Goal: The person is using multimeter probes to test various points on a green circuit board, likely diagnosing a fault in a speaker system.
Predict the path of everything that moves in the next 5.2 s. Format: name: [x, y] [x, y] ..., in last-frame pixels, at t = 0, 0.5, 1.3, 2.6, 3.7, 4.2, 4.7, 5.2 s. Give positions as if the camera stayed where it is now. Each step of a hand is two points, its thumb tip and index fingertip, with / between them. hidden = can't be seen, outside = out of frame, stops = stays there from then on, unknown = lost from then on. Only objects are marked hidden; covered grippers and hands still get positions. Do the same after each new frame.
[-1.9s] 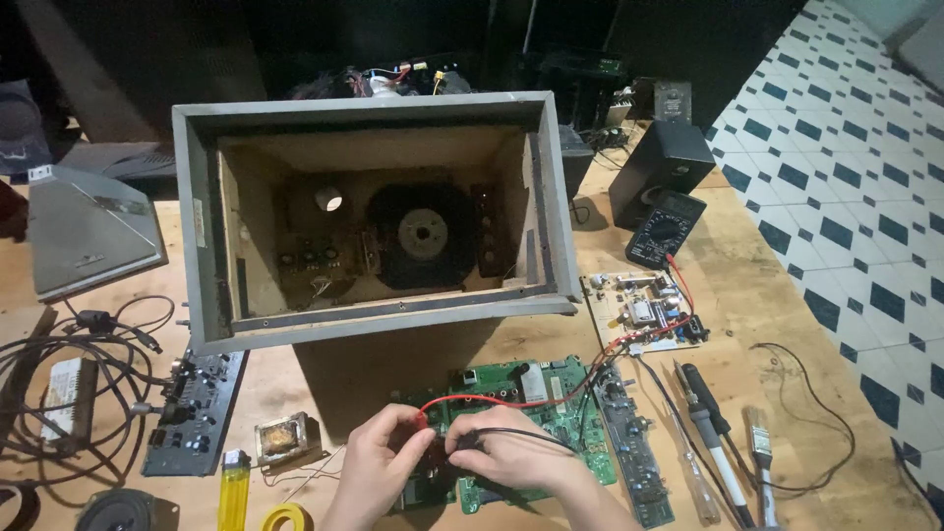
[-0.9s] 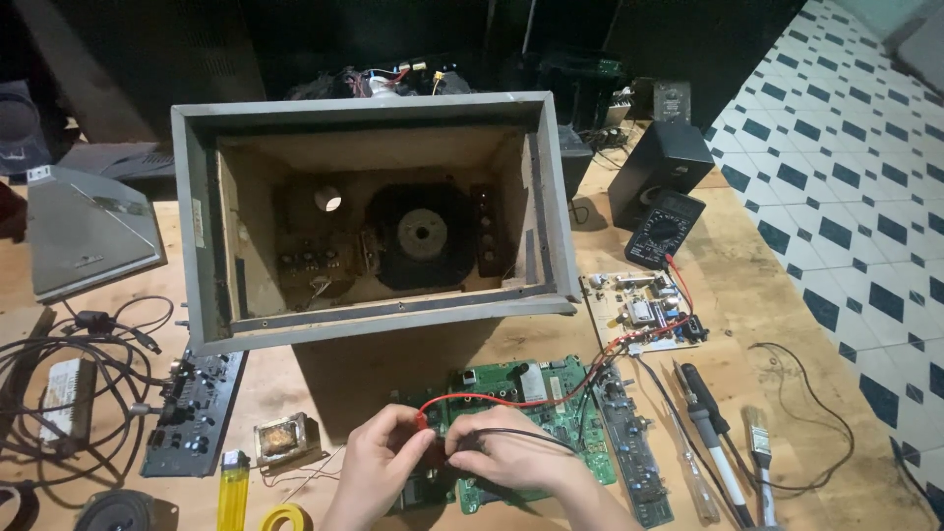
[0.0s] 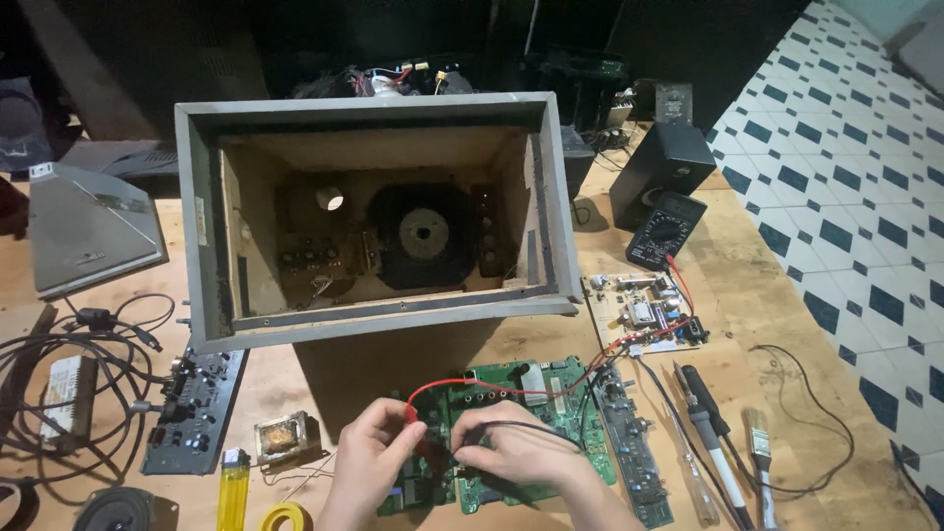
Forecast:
red multimeter probe: [415, 422] [422, 434] [421, 434] [422, 436] stops
black multimeter probe: [470, 438] [471, 446] [481, 474] [482, 471] [472, 490] [481, 485] stops
right hand: [460, 455]/[456, 455] [464, 454]/[458, 460] [473, 468]/[465, 473] [481, 462]/[471, 468] [463, 487]/[459, 488] [467, 479]/[464, 483] stops

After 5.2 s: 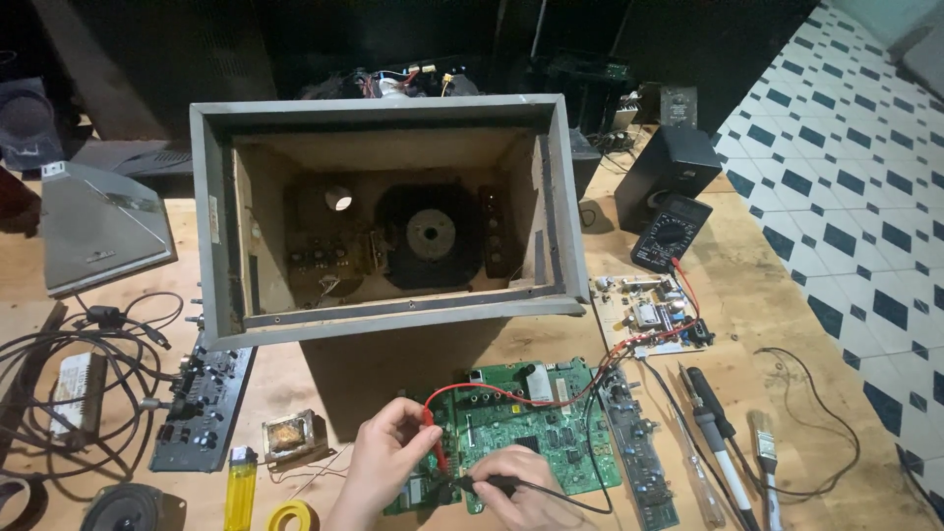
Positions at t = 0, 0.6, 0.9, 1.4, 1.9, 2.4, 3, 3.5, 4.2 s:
black multimeter probe: [488, 482] [491, 478] [489, 480] [490, 480] [509, 454] stops
right hand: [476, 479]/[473, 482] [483, 475]/[477, 476] [480, 477]/[475, 479] [479, 477]/[474, 479] [503, 451]/[498, 449] [495, 452]/[490, 447] stops

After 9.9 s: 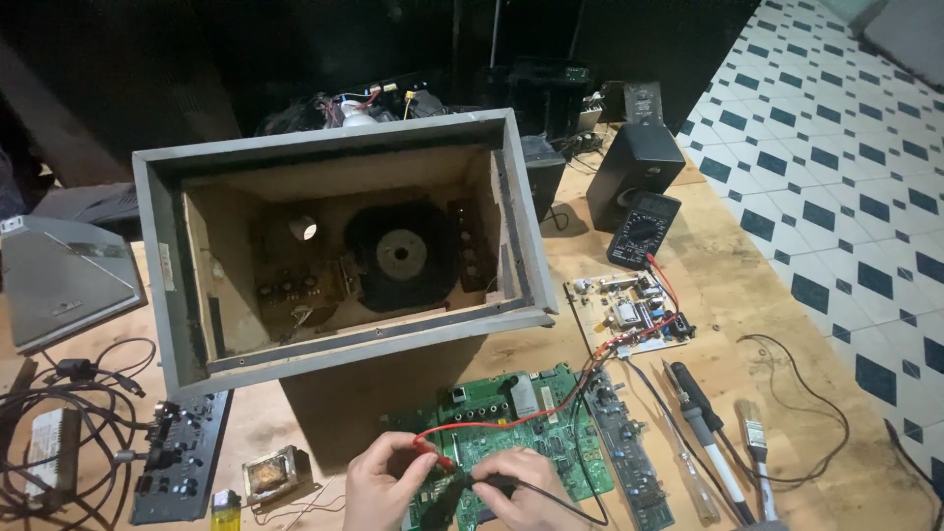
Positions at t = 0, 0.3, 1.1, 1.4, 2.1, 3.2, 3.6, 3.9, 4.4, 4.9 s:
black multimeter probe: [487, 481] [485, 483] [496, 470] [494, 473] [504, 465] stops
right hand: [476, 485]/[473, 477] [475, 485]/[473, 479] [486, 472]/[484, 468] [481, 474]/[478, 470] [497, 458]/[496, 460] [489, 466]/[486, 466] stops

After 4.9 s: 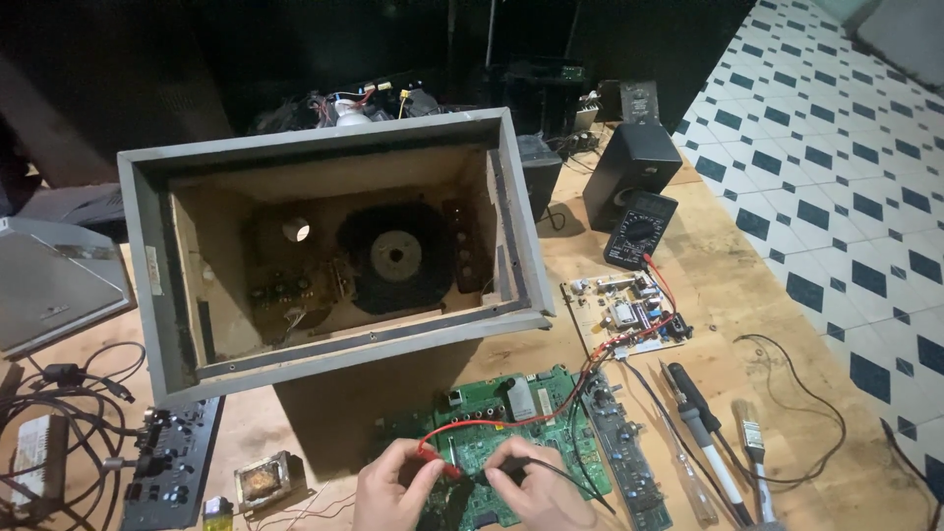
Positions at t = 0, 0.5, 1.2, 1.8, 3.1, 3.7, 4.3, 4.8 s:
red multimeter probe: [440, 463] [442, 464] [448, 463] [435, 463] [438, 467] [432, 468] [434, 470] [421, 463]
black multimeter probe: [499, 469] [498, 469] [502, 469] [508, 469] [498, 479] [494, 481] [494, 482] [486, 484]
left hand: [441, 460]/[436, 461] [442, 462]/[435, 460] [447, 460]/[444, 460] [434, 454]/[428, 459] [439, 462]/[426, 472] [434, 463]/[424, 471] [435, 466]/[425, 474] [418, 459]/[410, 465]
right hand: [490, 469]/[489, 472] [487, 468]/[486, 471] [494, 468]/[491, 473] [501, 466]/[497, 472] [487, 477]/[483, 480] [483, 480]/[479, 483] [483, 482]/[477, 483] [475, 490]/[468, 479]

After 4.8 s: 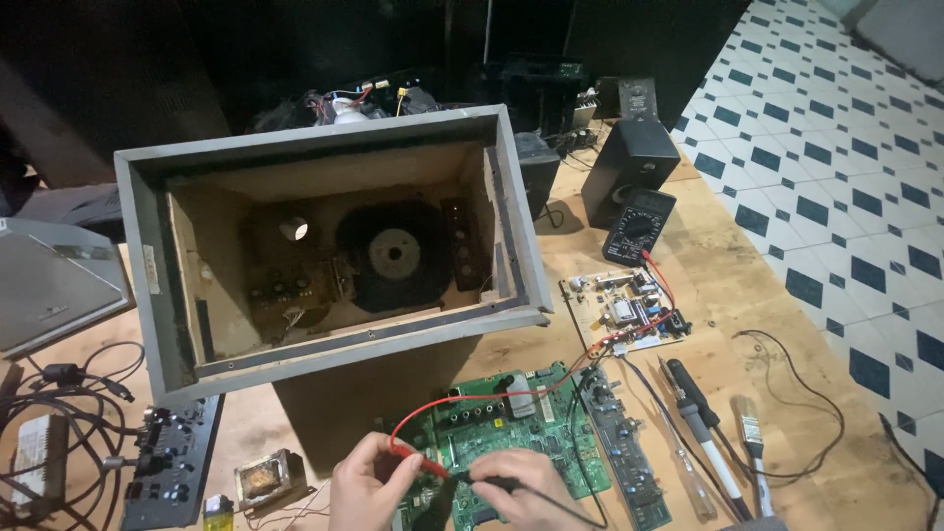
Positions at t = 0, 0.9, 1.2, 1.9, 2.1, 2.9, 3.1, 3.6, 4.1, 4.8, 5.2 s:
red multimeter probe: [420, 460] [420, 453] [422, 452] [432, 466] [431, 468] [434, 465] [435, 466] [434, 464] [440, 468] stops
black multimeter probe: [485, 481] [471, 524] [474, 521] [498, 481] [498, 481] [497, 480] [496, 480] [502, 473] [501, 477] [507, 470] [506, 470]
left hand: [418, 456]/[410, 462] [417, 448]/[411, 454] [417, 449]/[411, 455] [430, 459]/[420, 467] [430, 465]/[419, 471] [433, 462]/[422, 466] [434, 462]/[422, 469] [433, 459]/[423, 467] [442, 462]/[431, 471] [443, 458]/[435, 461] [449, 460]/[440, 461]
right hand: [475, 487]/[467, 476] outside/[447, 530] [456, 523]/[456, 524] [485, 483]/[481, 485] [484, 482]/[481, 487] [484, 479]/[481, 482] [484, 479]/[479, 483] [492, 474]/[487, 475] [490, 480]/[485, 484] [497, 474]/[492, 477] [497, 475]/[493, 478]

